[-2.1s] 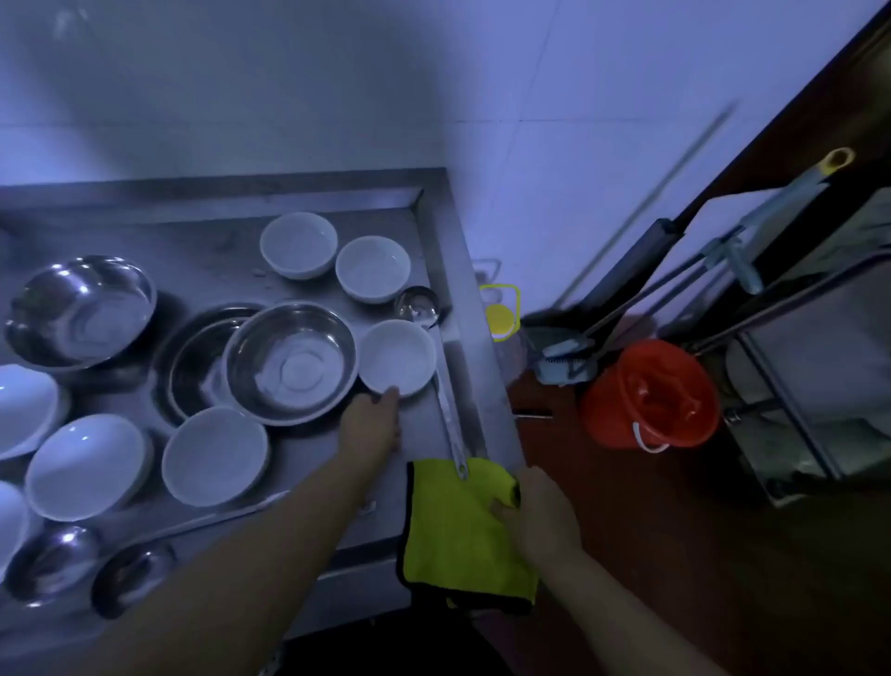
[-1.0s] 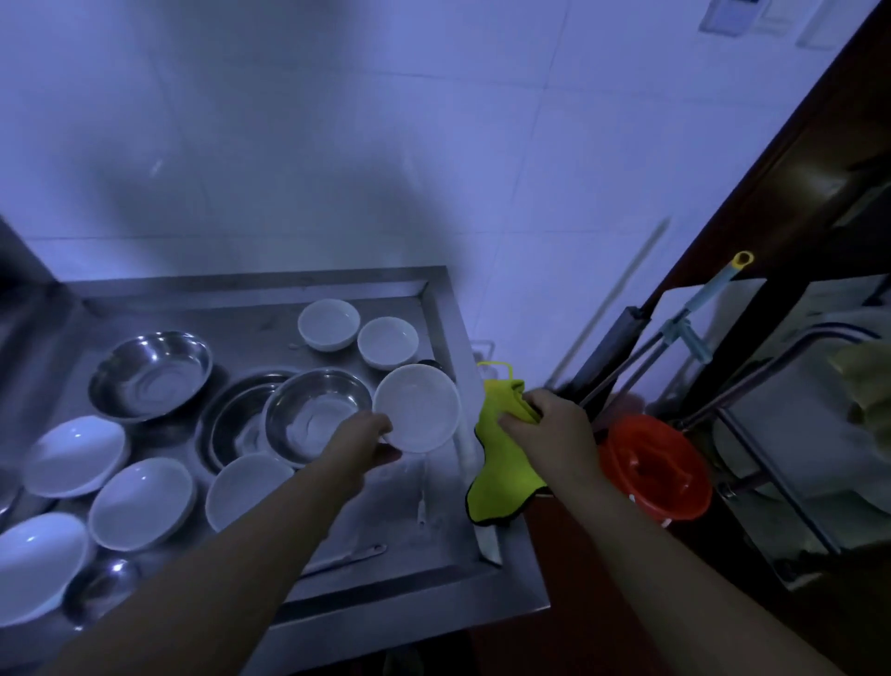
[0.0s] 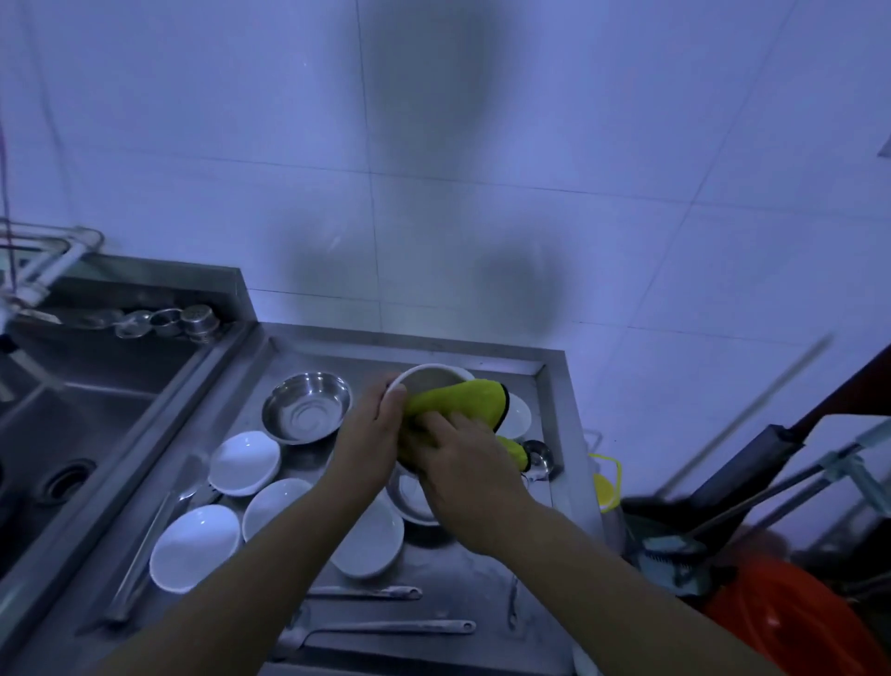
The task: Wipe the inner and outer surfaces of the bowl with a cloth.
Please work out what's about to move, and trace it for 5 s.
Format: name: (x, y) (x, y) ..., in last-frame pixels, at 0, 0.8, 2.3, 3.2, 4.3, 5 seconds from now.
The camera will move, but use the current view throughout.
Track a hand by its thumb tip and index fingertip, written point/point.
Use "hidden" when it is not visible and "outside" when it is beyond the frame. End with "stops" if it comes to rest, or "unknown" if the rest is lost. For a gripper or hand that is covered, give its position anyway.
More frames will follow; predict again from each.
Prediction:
yellow-green cloth with black edging: (464, 411) (409, 379) (354, 359) (372, 317) (348, 395) (390, 364)
small white bowl: (429, 401) (383, 367) (327, 364) (357, 298) (326, 400) (338, 378)
left hand: (398, 385)/(417, 391) (356, 324)/(383, 332) (317, 327)/(346, 315) (335, 314)/(333, 274) (306, 370)/(347, 346) (311, 410)/(339, 368)
right hand: (419, 459)/(402, 436) (368, 439)/(346, 414) (340, 398)/(322, 392) (329, 345)/(314, 327) (344, 429)/(332, 426) (376, 400)/(366, 362)

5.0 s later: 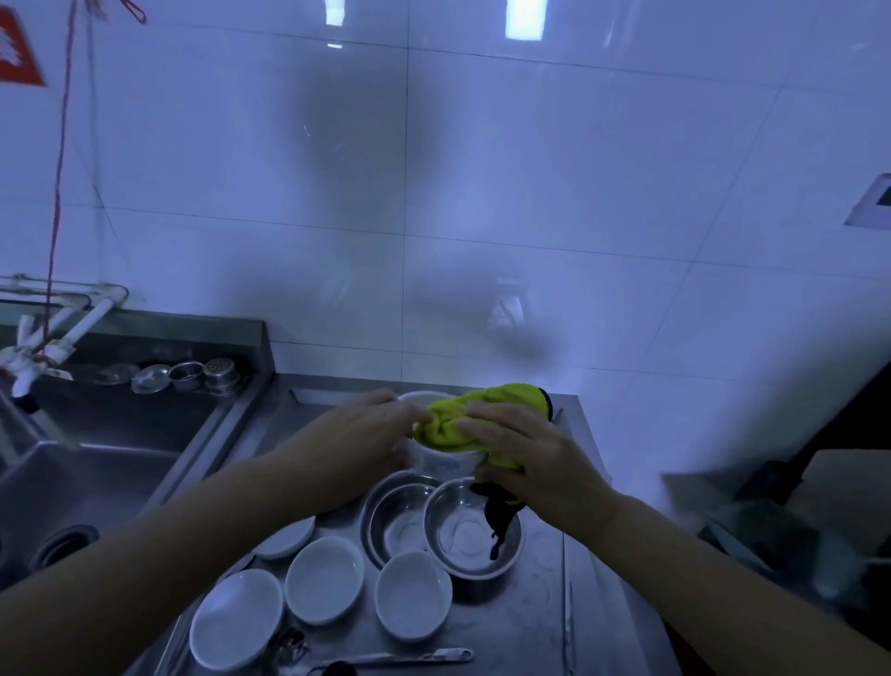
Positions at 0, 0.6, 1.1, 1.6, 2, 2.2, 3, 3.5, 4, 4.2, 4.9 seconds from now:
yellow-green cloth with black edging: (487, 421) (459, 420) (486, 441) (490, 435) (483, 449) (493, 467) (452, 427) (460, 428) (488, 424) (441, 440) (425, 464)
small white bowl: (437, 435) (436, 425) (459, 427) (458, 423) (441, 398) (443, 396) (438, 394) (435, 394) (437, 400) (406, 424) (378, 419)
left hand: (413, 467)/(438, 426) (429, 414)/(438, 408) (452, 426)/(470, 406) (438, 421)/(460, 400) (408, 402)/(428, 385) (399, 393)/(418, 384) (448, 379)/(457, 369) (425, 393)/(447, 379) (399, 392)/(420, 380) (396, 410)/(423, 394) (388, 408)/(392, 412)
right hand: (475, 456)/(466, 419) (441, 448)/(441, 402) (495, 390)/(467, 367) (491, 378)/(467, 359) (485, 410)/(467, 374) (488, 423)/(461, 408) (446, 396)/(442, 355) (458, 399)/(455, 359) (493, 366)/(467, 336) (429, 370)/(409, 361) (430, 397)/(430, 418)

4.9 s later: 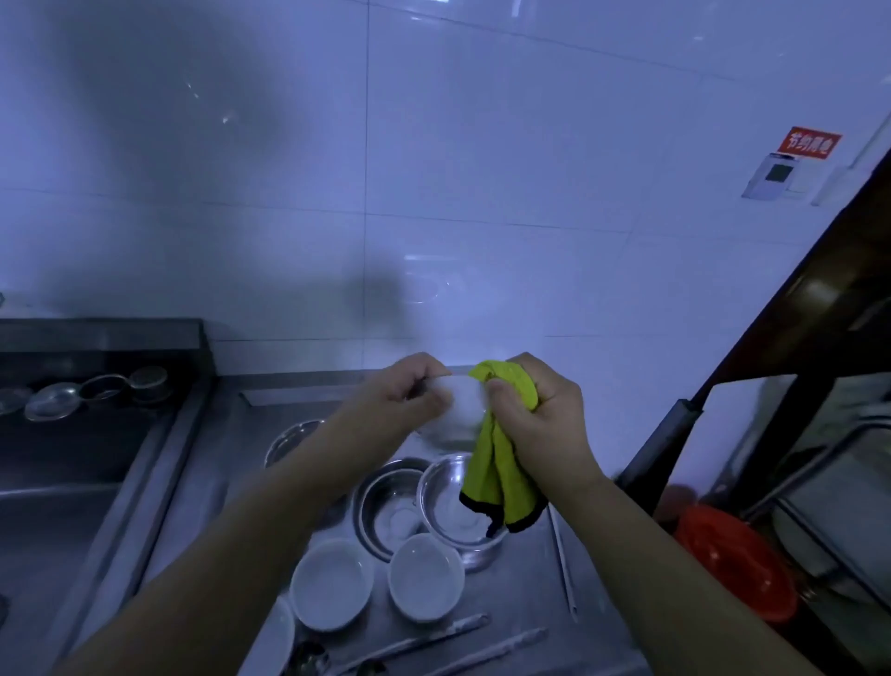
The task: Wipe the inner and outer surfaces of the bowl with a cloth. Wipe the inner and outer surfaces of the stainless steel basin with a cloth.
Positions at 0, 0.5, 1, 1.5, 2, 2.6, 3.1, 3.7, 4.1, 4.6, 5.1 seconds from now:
yellow-green cloth with black edging: (498, 449) (640, 446) (712, 495) (687, 494) (642, 477) (607, 454) (531, 450) (407, 440) (445, 360) (444, 373) (462, 363)
small white bowl: (455, 411) (564, 448) (614, 545) (596, 561) (586, 559) stops
stainless steel basin: (464, 502) (464, 502) (464, 502) (464, 502) (467, 500) (442, 464) (381, 402) (377, 338) (399, 320) (415, 334) (435, 309)
left hand: (455, 398)/(455, 402) (550, 440)/(551, 445) (615, 572)/(617, 576) (598, 612)/(607, 603) (504, 523)/(518, 536) (468, 497)/(452, 493) (357, 442)/(354, 406) (327, 372)/(339, 348) (354, 365)/(377, 315) (369, 367)/(387, 354) (399, 359)/(406, 347)
right hand: (490, 382)/(496, 402) (658, 404)/(652, 413) (727, 461)/(716, 467) (694, 461)/(688, 468) (646, 441)/(641, 455) (612, 418)/(604, 430) (531, 407)/(522, 409) (361, 448)/(345, 393) (423, 384)/(405, 345) (428, 387)/(405, 375) (432, 378)/(417, 362)

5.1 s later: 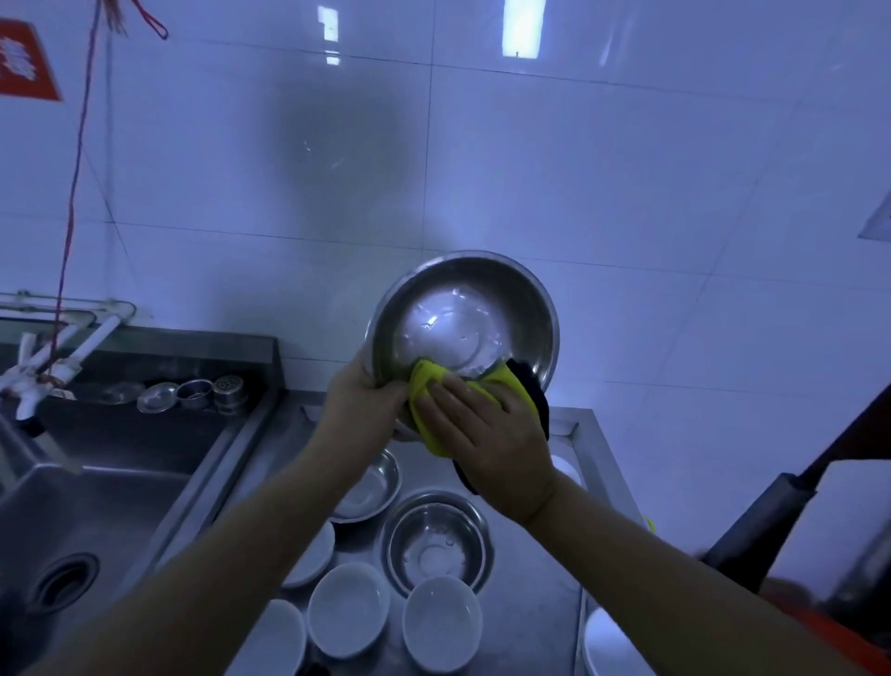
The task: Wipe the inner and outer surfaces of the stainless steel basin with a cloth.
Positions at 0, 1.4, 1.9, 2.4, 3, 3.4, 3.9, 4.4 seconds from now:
yellow-green cloth with black edging: (471, 399) (485, 413) (539, 476) (475, 445) (517, 386) (508, 424) (500, 452) (562, 452)
stainless steel basin: (461, 343) (460, 373) (444, 380) (467, 401) (492, 443) (465, 389) (480, 410) (522, 395)
left hand: (406, 388)/(413, 376) (400, 397)/(416, 388) (381, 386)/(401, 375) (402, 373)/(419, 390) (454, 406)/(465, 402) (407, 358)/(429, 332) (431, 370)/(449, 356) (496, 472)/(496, 443)
right hand: (438, 410)/(425, 393) (473, 433)/(446, 410) (515, 443)/(453, 429) (434, 437)/(415, 388) (455, 398)/(454, 396) (493, 426)/(473, 399) (492, 472)/(481, 451) (537, 445)/(538, 446)

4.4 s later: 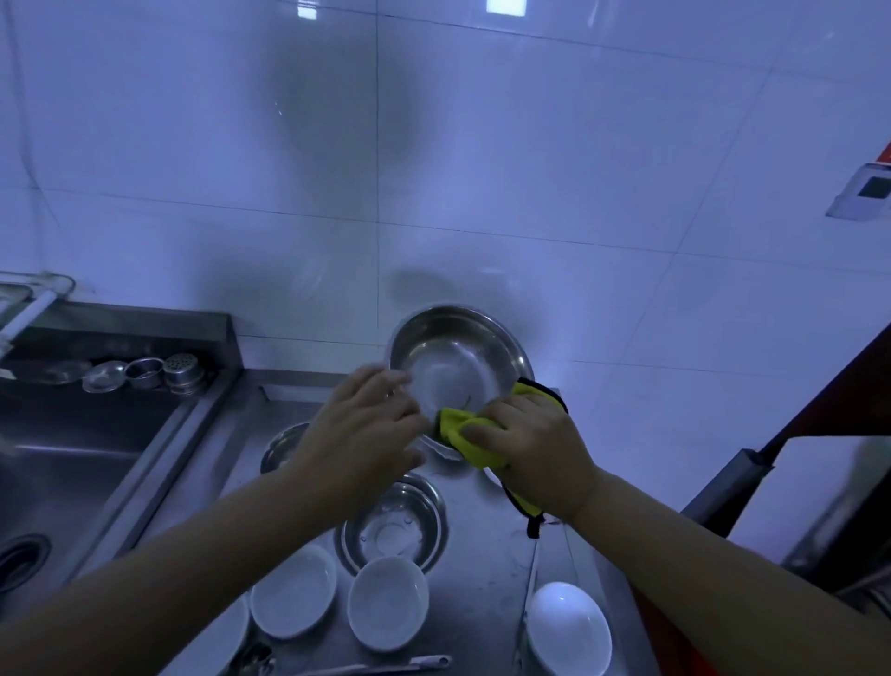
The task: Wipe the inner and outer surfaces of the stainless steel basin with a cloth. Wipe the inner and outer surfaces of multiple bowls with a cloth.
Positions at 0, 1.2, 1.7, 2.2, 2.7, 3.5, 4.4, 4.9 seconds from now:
yellow-green cloth with black edging: (494, 439) (556, 422) (557, 412) (524, 434) (427, 374) (519, 476) (612, 515) (606, 503)
stainless steel basin: (458, 379) (486, 391) (469, 365) (444, 366) (441, 371) (444, 418) (474, 517) (470, 530)
left hand: (421, 461)/(424, 431) (438, 363)/(462, 373) (406, 369)/(442, 361) (382, 355)/(420, 354) (395, 365)/(430, 366) (381, 381)/(405, 394) (479, 602)/(487, 575) (498, 569)/(488, 554)
right hand: (469, 432)/(470, 432) (542, 337)/(524, 318) (554, 341)/(547, 314) (507, 400)/(486, 376) (421, 381)/(404, 362) (522, 398)/(503, 370) (605, 460)/(591, 437) (600, 453)/(588, 429)

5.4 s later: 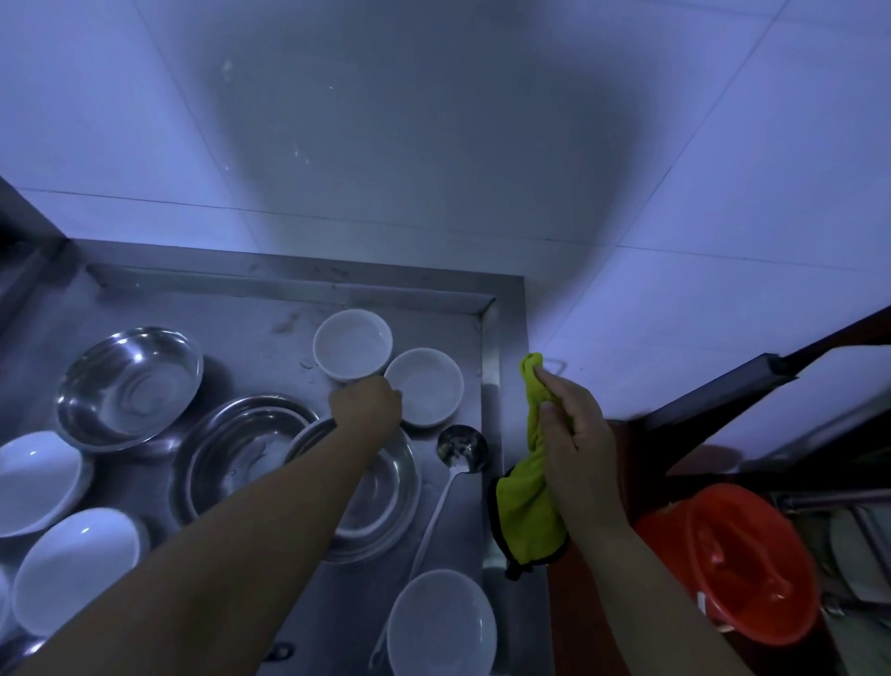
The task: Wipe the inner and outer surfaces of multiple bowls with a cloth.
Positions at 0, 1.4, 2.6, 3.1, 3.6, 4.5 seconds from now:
yellow-green cloth with black edging: (530, 481) outside outside outside outside outside
small white bowl: (423, 386) outside outside outside outside outside
left hand: (388, 387)/(378, 396) outside unknown
right hand: (546, 405)/(537, 370) outside outside unknown

